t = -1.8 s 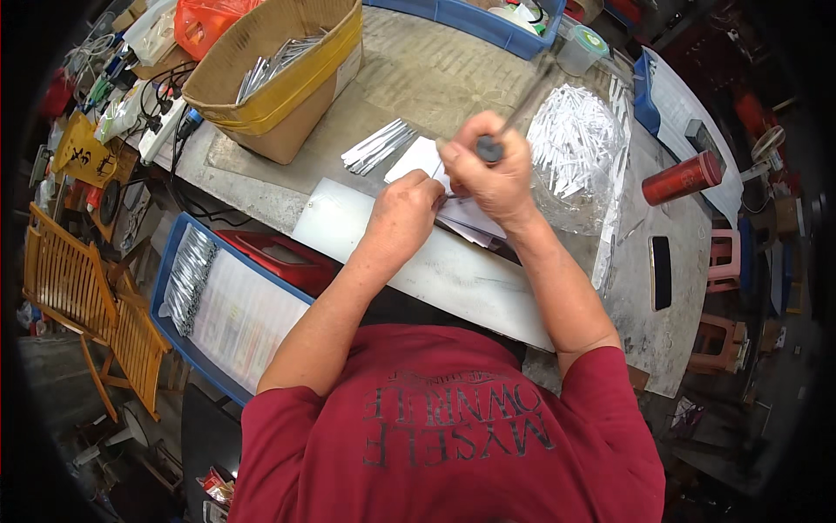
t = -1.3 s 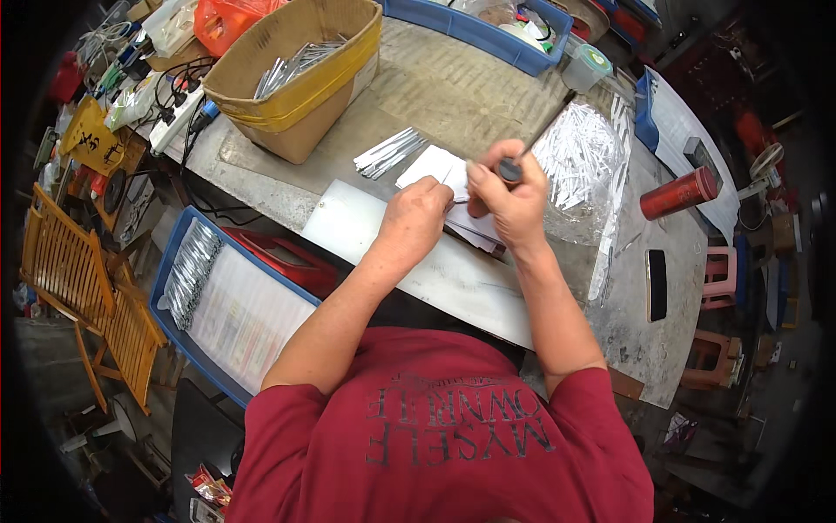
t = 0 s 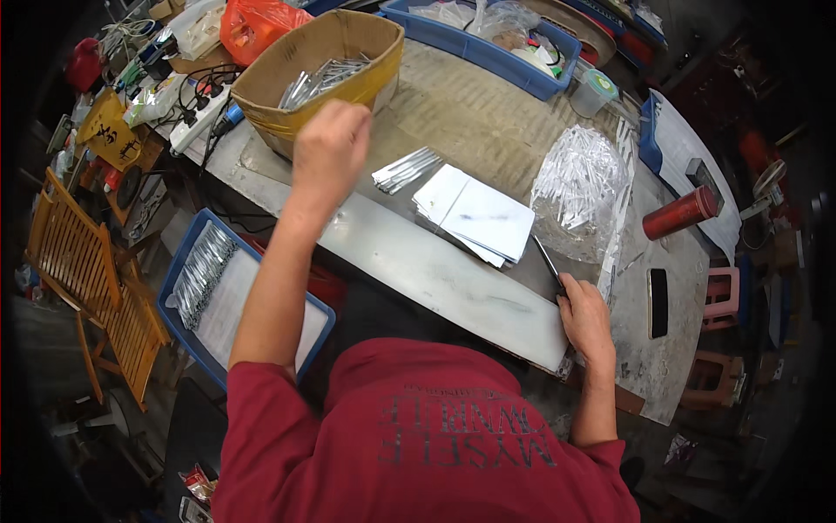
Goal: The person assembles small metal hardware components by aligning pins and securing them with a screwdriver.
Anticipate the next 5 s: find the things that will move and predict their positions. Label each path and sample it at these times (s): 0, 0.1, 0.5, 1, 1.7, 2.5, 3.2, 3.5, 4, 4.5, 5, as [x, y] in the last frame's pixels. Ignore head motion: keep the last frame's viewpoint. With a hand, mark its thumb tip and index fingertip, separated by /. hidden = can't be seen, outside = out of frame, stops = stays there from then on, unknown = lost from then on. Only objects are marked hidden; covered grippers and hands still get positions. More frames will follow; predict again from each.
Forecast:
thin metal strip: hidden hidden hidden hidden hidden [482, 237] [456, 229] [455, 234] [467, 239] [504, 242] [492, 245]
small white strip: hidden hidden hidden hidden hidden hidden hidden hidden [574, 220] [523, 255] [500, 270]
left hand: [365, 121]/[366, 115] [343, 84]/[343, 78] [328, 113]/[327, 111] [335, 112]/[328, 120] [332, 84]/[331, 82] [490, 243]/[495, 241] [469, 247]/[472, 251] [469, 255]/[470, 260] [474, 260]/[479, 254] [504, 268]/[507, 254] [488, 273]/[495, 262]
right hand: [566, 299]/[566, 275] [566, 298]/[566, 276] [563, 298]/[567, 275] [561, 297]/[569, 272] [565, 301]/[573, 280] [491, 282]/[491, 275] [579, 221]/[574, 217] [564, 226]/[562, 221] [583, 217]/[581, 215] [542, 244]/[538, 239] [523, 276]/[522, 265]

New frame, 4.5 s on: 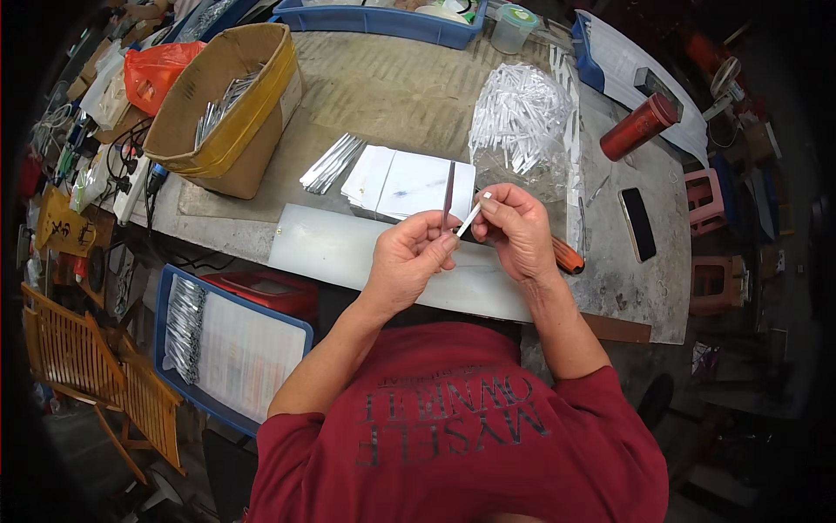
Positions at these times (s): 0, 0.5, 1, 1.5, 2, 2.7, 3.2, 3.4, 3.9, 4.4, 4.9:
screwdriver with orange and black handle: [556, 246] [556, 246] [556, 246] [556, 246] [556, 246] [556, 246] [556, 246] [530, 232] [546, 156] [474, 121] [455, 122]
thin metal strip: [447, 209] [434, 216] [425, 216] [427, 219] [428, 221] [445, 216] [422, 201] [420, 186] stops
small white strip: [470, 217] [450, 240] [437, 214] [432, 216] [432, 218] [447, 216] [425, 199] [424, 185] hidden hidden hidden
left hand: [453, 237]/[454, 220] [438, 246]/[444, 232] [432, 245]/[436, 214] [438, 252]/[438, 212] [439, 252]/[439, 214] [439, 259]/[434, 216] [395, 227]/[394, 218] [392, 204]/[390, 198] stops
right hand: [487, 200]/[482, 196] [477, 238]/[472, 227] [444, 231]/[445, 233] [436, 232]/[436, 240] [436, 229]/[438, 239] [443, 230]/[441, 233] [526, 224]/[536, 209] [536, 242]/[542, 224] [535, 164]/[537, 138] [434, 120]/[447, 124] [422, 124]/[437, 128]

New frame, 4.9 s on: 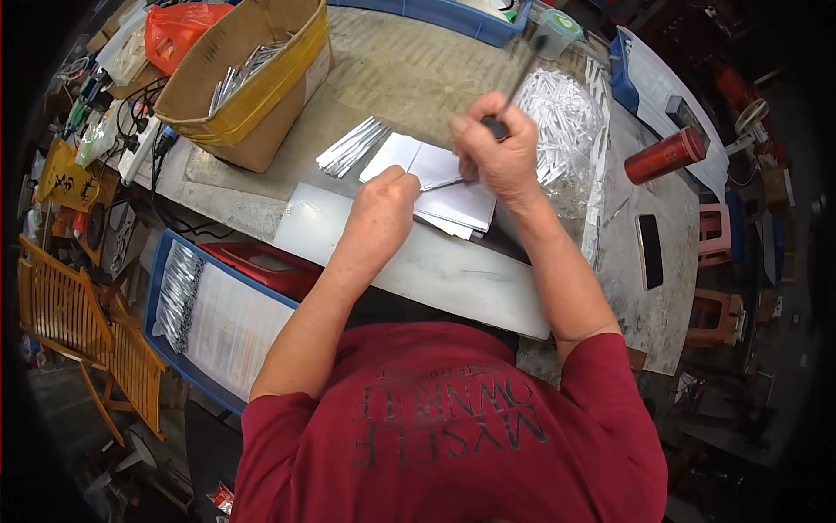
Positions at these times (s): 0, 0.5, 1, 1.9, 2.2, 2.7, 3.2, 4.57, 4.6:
screwdriver with orange and black handle: [498, 126] [483, 140] [530, 135] [548, 149] [554, 204] [535, 244] [546, 244] stops
thin metal strip: [439, 186] [434, 187] [437, 184] [445, 183] [443, 182] [445, 182] [354, 154] hidden hidden
left hand: [407, 192]/[409, 191] [410, 192]/[411, 188] [410, 192]/[411, 189] [411, 191]/[413, 187] [411, 189]/[411, 185] [410, 190]/[409, 187] [327, 179]/[326, 174] [267, 80]/[267, 80] [269, 84]/[269, 85]
right hand: [456, 119]/[470, 125] [443, 135]/[456, 141] [436, 123]/[454, 125] [516, 147]/[520, 135] [549, 212]/[548, 188] [544, 264]/[546, 237] [541, 249]/[550, 226] [499, 273]/[499, 263] [499, 273]/[499, 262]

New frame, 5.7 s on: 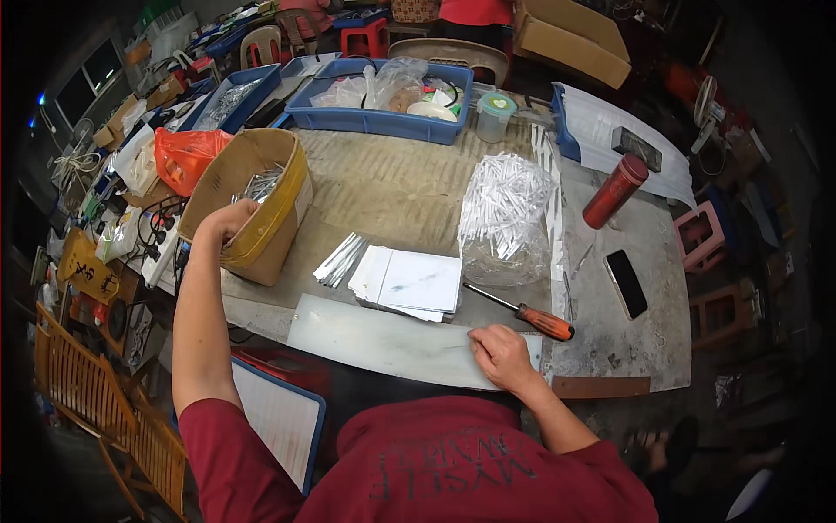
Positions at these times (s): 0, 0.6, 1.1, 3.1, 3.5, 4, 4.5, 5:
thin metal strip: hidden [229, 175] [435, 320] [417, 323] [410, 318] [419, 317] [439, 314] [447, 318]
small white strip: hidden hidden hidden hidden [490, 240] [430, 330] [459, 321] [465, 317]
left hand: [268, 229]/[268, 231] [233, 170]/[232, 154] [439, 324]/[439, 321] [426, 327]/[428, 327] [418, 322]/[421, 322] [429, 330]/[433, 329] [444, 332]/[451, 329] [452, 336]/[457, 332]
right hand: [478, 344]/[476, 337] [474, 345]/[475, 338] [443, 350]/[442, 343] [508, 253]/[506, 250] [499, 244]/[502, 239] [433, 308]/[435, 301] [465, 301]/[469, 297] [464, 319]/[460, 319]

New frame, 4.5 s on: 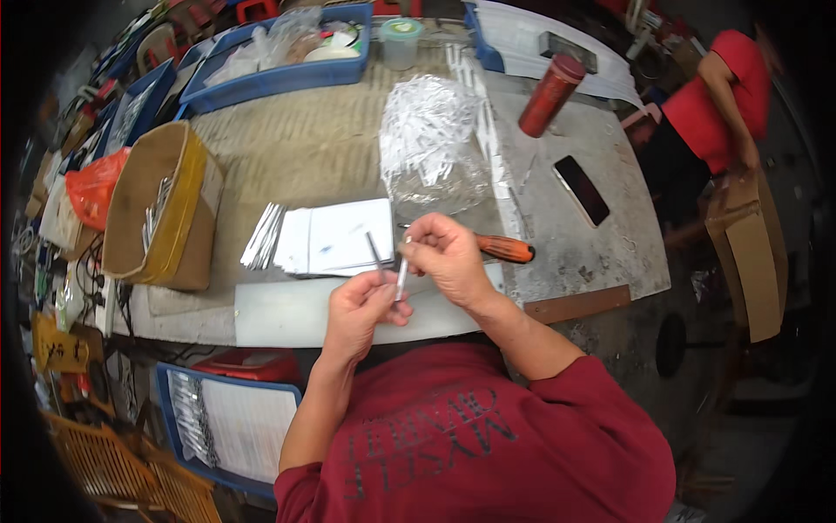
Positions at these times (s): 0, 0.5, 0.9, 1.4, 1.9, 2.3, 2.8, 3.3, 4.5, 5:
thin metal strip: [380, 267] [390, 268] [395, 271] [398, 275] [397, 276] [396, 277] [394, 275] [395, 277] [414, 261] [356, 239]
small white strip: [402, 271] [408, 264] [408, 267] [403, 270] [400, 272] [401, 271] [397, 273] [399, 273] [414, 261] [356, 239]
left hand: [391, 285]/[397, 279] [400, 288]/[406, 281] [405, 292]/[410, 286] [407, 295]/[413, 293] [409, 298]/[415, 295] [409, 297]/[416, 299] [406, 299]/[410, 301] [406, 299]/[412, 301] [401, 299]/[400, 284] [332, 262]/[329, 256]
right hand: [403, 247]/[407, 241] [407, 267]/[403, 267] [404, 274]/[409, 277] [405, 279]/[410, 281] [405, 280]/[409, 280] [404, 281]/[411, 280] [402, 276]/[402, 279] [403, 282]/[406, 283] [415, 258]/[411, 256] [478, 249]/[476, 227]

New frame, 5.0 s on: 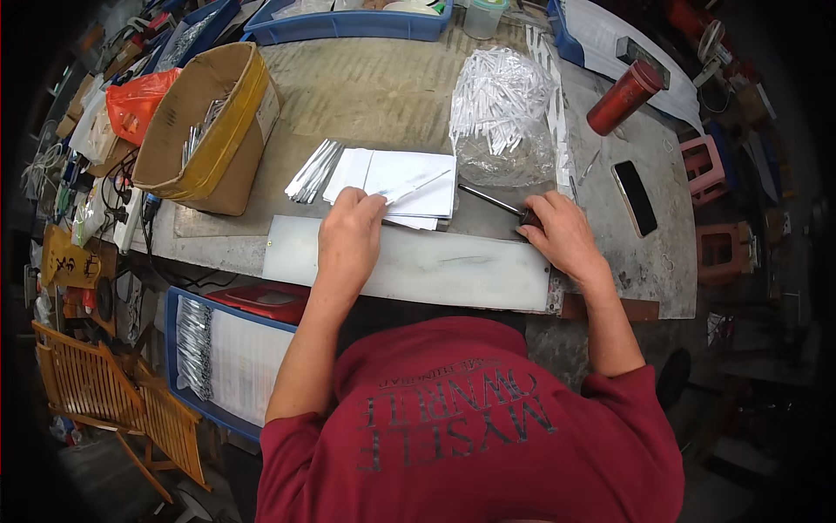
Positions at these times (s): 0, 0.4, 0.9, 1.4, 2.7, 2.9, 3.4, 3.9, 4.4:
screwdriver with orange and black handle: [524, 216] [538, 213] [505, 90] [477, 94] [415, 114] [390, 144] [389, 139] [496, 202] [513, 236]
thin metal strip: [413, 190] [408, 186] [410, 185] [408, 184] [402, 187] [393, 191] [394, 191] [376, 172] [314, 170]
left hand: [382, 209]/[380, 201] [380, 199]/[378, 193] [380, 199]/[378, 195] [377, 200]/[376, 196] [377, 198]/[379, 196] [383, 195]/[384, 192] [382, 195]/[382, 190] [349, 189]/[347, 185] [290, 181]/[290, 179]
right hand: [530, 228]/[532, 206] [545, 230]/[538, 201] [472, 91]/[476, 89] [417, 104]/[432, 108] [360, 140]/[377, 138] [359, 160]/[372, 158] [362, 153]/[375, 152] [502, 214]/[496, 189] [526, 242]/[514, 218]

